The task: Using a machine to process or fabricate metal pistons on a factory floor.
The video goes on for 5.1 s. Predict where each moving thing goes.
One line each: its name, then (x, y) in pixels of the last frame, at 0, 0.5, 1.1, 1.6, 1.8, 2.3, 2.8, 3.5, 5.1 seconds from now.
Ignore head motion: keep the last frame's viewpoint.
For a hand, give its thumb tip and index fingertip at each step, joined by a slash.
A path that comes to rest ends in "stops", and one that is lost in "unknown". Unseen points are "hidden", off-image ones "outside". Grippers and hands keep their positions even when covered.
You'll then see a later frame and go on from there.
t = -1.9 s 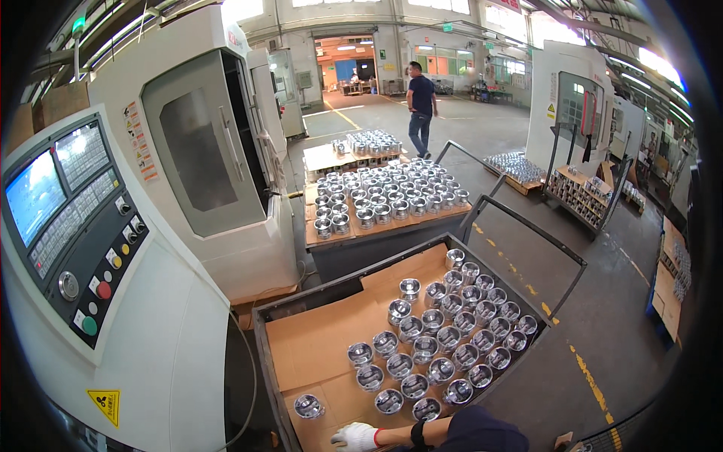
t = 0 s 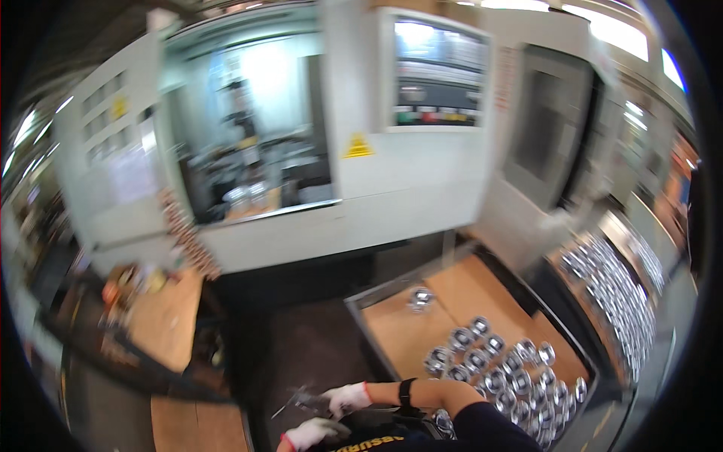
air blow gun with long nozzle: (305, 400) (278, 388) (349, 387) (334, 414) (330, 421) (329, 431) (326, 401) (323, 357) (337, 209)
left hand: (335, 435)/(347, 434) (277, 433)/(284, 437) (337, 433)/(334, 431) (340, 423)/(338, 425) (341, 437)/(338, 438) (345, 446)/(344, 448) (334, 448)/(333, 447) (301, 413)/(297, 412) (255, 252)/(257, 252)
right hand: (334, 415)/(311, 412) (328, 399)/(292, 396) (358, 388)/(362, 390) (350, 412)/(356, 410) (346, 415)/(353, 409) (347, 422)/(353, 417) (358, 414)/(362, 415) (333, 367)/(330, 356) (337, 220)/(344, 218)

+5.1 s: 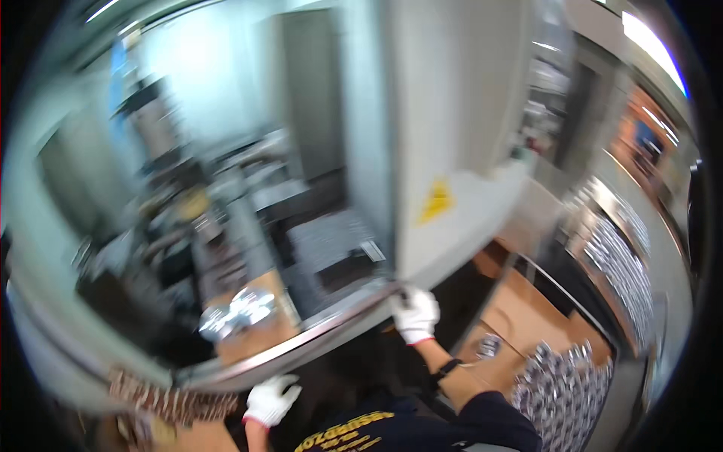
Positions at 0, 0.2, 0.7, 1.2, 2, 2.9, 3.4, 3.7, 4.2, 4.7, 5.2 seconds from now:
air blow gun with long nozzle: (401, 294) (399, 278) (399, 278) (399, 278) (399, 278) (399, 278) (399, 278) (399, 278) (393, 287) (391, 268) (225, 256)
yellow cylindrical clamping cap: (192, 205) (192, 205) (192, 205) (224, 212) (282, 230) (194, 446) outside (214, 433) (226, 377) (196, 363) (182, 369)
shiny metal piston: (207, 227) (207, 227) (207, 227) (207, 227) (180, 274) outside outside outside stops
left hand: (298, 389)/(295, 381) (260, 397)/(259, 390) (213, 359)/(216, 346) (201, 244)/(192, 234) (194, 286)/(171, 270) outside outside (206, 451)/(216, 437) (202, 360)/(224, 350) (173, 354)/(187, 338) (164, 361)/(173, 346)
right hand: (393, 298)/(400, 291) (407, 323)/(416, 322) (216, 239)/(227, 212) (224, 231)/(235, 193) (289, 248)/(296, 215) (196, 445)/(200, 415) outside/(205, 431) (228, 443)/(218, 401) (375, 316)/(396, 305) (391, 280)/(401, 275) (232, 268)/(237, 249)

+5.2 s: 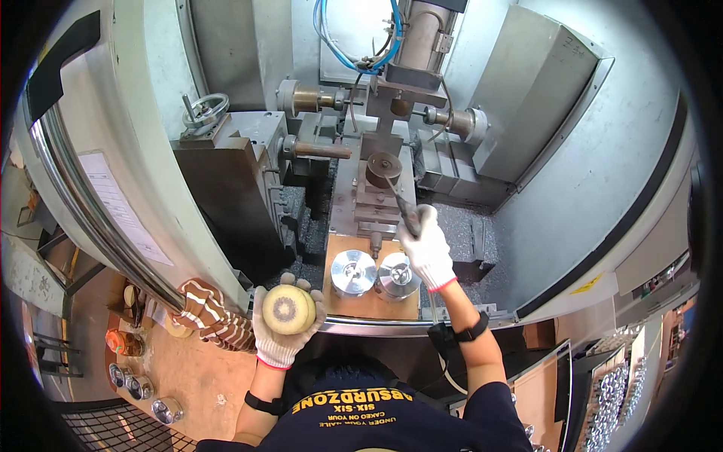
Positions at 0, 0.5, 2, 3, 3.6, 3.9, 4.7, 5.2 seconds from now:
air blow gun with long nozzle: (407, 214) (503, 307) hidden hidden (519, 320) stops
yellow cylindrical clamping cap: (287, 310) (291, 290) (291, 296) (293, 293) (375, 311) (387, 301) (413, 154) (392, 130)
shiny metal piston: (396, 276) (396, 276) (386, 155) (386, 148) (388, 158) stops
left hand: (261, 286)/(289, 278) (269, 267)/(294, 262) (258, 277)/(287, 266) (259, 273)/(289, 262) (287, 342)/(309, 341) (217, 342)/(231, 330) (326, 310)/(327, 300) (322, 295)/(318, 280)
right hand: (403, 227)/(417, 211) (494, 306)/(508, 304) (378, 157)/(395, 127) (375, 156)/(386, 126) (401, 284)/(368, 294) (420, 274)/(374, 285) (402, 168)/(426, 137) (380, 138)/(404, 120)

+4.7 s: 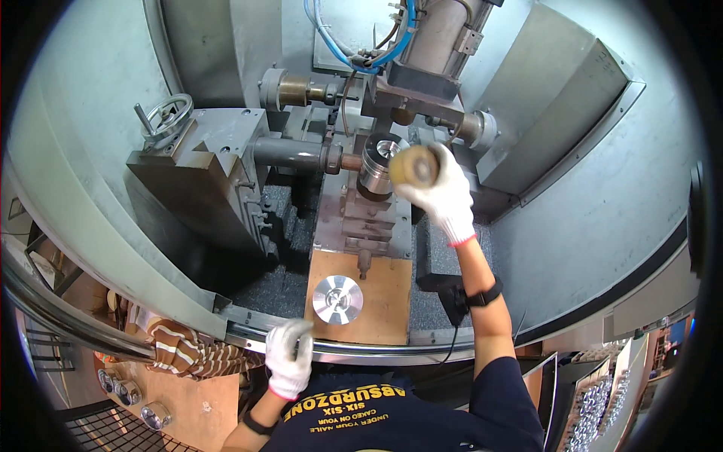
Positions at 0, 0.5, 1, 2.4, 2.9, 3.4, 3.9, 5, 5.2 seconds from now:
yellow cylindrical clamping cap: (413, 168) (389, 135) (395, 142) stops
shiny metal piston: (156, 415) (156, 415) (156, 415) (156, 415) (156, 415) (168, 396) (217, 416) outside outside
left hand: (307, 337)/(308, 327) (304, 319)/(299, 304) (306, 314)/(303, 300) (269, 424)/(266, 416) outside (247, 451)/(252, 446) (234, 449)/(224, 445) outside outside
right hand: (399, 185)/(430, 148) (375, 146)/(406, 123) (438, 224)/(453, 201) (361, 381)/(380, 390) (197, 425)/(210, 422) (175, 389)/(183, 398) (226, 401)/(236, 407) outside outside

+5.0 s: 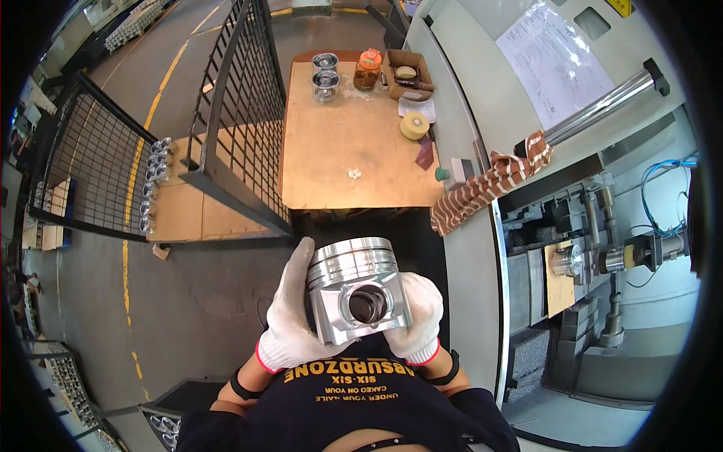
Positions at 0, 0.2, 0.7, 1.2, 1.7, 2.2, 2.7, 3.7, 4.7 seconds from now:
shiny metal piston: (357, 289) (369, 323) (365, 344) (337, 329) (298, 330) (297, 319) (319, 310) stops
left hand: (353, 327)/(295, 241) (367, 349)/(307, 273) (361, 361)/(303, 289) (314, 384)/(321, 302) (315, 366)/(307, 307) (313, 322)/(253, 295) (264, 306)/(239, 266) (291, 285)/(308, 272) (309, 288)/(315, 286)
right hand: (377, 308)/(380, 283) (384, 330)/(391, 302) (371, 338)/(381, 309) (349, 323)/(361, 294) (324, 318)/(334, 290) (346, 297)/(317, 290) (302, 322)/(300, 286) (318, 311)/(316, 292) (351, 297)/(333, 285)

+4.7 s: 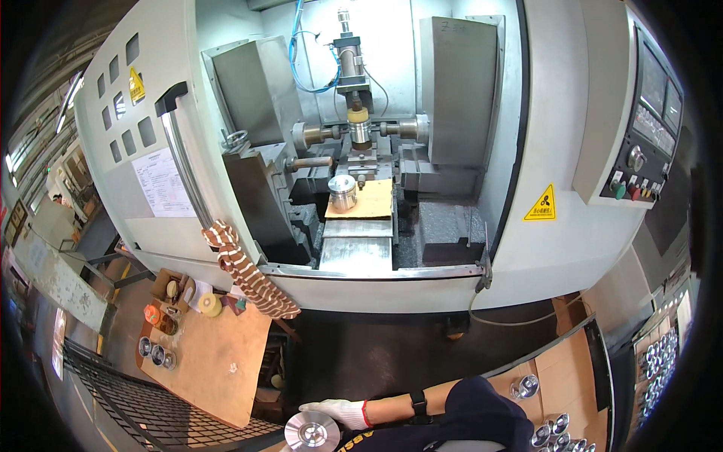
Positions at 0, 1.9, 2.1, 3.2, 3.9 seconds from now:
shiny metal piston: (312, 433) (316, 383) (277, 368) (186, 347) (202, 355)
left hand: (300, 434)/(306, 429) (302, 403)/(300, 387) (255, 381)/(258, 363) (214, 339)/(212, 328) (199, 363)/(203, 344)
right hand: (304, 409)/(299, 418) (336, 397)/(321, 391) (280, 358)/(276, 370) (183, 315)/(187, 324) (195, 312)/(198, 323)

